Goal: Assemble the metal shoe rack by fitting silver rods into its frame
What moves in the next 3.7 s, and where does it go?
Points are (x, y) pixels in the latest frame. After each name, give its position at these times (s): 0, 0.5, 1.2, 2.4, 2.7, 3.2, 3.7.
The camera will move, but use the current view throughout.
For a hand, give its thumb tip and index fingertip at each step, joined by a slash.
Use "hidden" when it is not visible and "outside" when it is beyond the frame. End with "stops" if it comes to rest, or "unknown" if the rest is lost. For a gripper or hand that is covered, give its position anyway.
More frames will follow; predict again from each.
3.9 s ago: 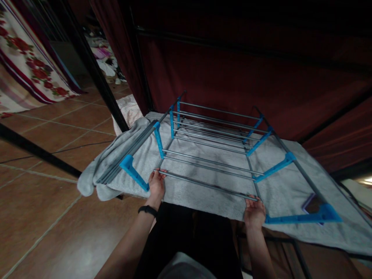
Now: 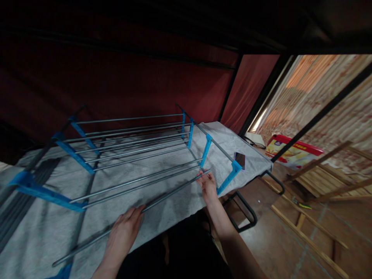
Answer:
silver metal rod: (152, 205) (149, 212) (147, 213) (161, 211) (163, 210) (163, 213) (162, 214)
left hand: (140, 216)/(145, 207) (129, 224)/(133, 221) (124, 229)/(131, 222) (112, 238)/(120, 229) (115, 239)/(124, 228) (118, 242)/(125, 234) (114, 246)/(118, 242)
right hand: (202, 172)/(205, 173) (199, 182)/(201, 181) (200, 183)/(202, 184) (209, 185)/(209, 186) stops

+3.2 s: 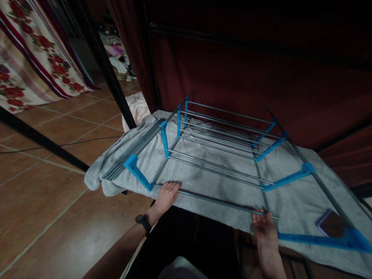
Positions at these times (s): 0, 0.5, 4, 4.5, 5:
silver metal rod: (208, 198) (207, 199) (211, 191) (209, 190) (207, 190)
right hand: (266, 212)/(266, 214) (264, 213)/(264, 213) (274, 209)/(270, 209) (272, 209)/(269, 211) (269, 209)/(267, 211)

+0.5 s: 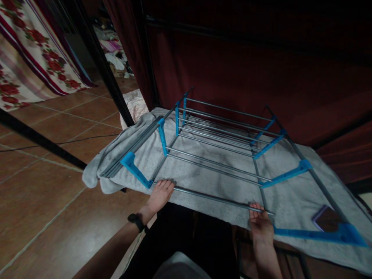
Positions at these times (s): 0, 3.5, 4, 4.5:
silver metal rod: (206, 196) (210, 188) (207, 188) (205, 187)
right hand: (261, 210)/(262, 209) (271, 205)/(267, 206) (270, 205)/(267, 207) (266, 205)/(264, 207)

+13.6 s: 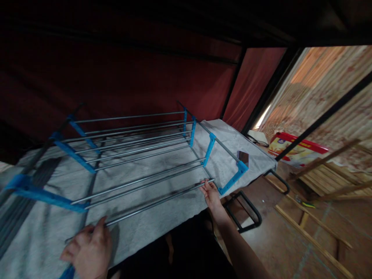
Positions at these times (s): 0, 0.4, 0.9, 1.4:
left hand: (106, 229)/(105, 221) (106, 230)/(107, 221) (93, 227)/(90, 237) (98, 230)/(95, 230)

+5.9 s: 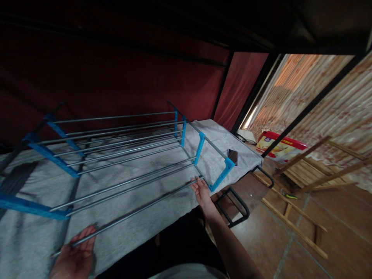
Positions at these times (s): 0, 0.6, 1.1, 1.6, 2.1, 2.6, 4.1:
silver metal rod: (149, 205) (148, 206) (152, 207) (156, 207) (155, 208) (153, 209) (111, 161)
right hand: (197, 178)/(199, 181) (196, 179)/(198, 180) (197, 181)/(199, 180) (196, 185)/(196, 184) (196, 183)/(196, 184) (195, 185)/(196, 185) (157, 207)/(156, 206)

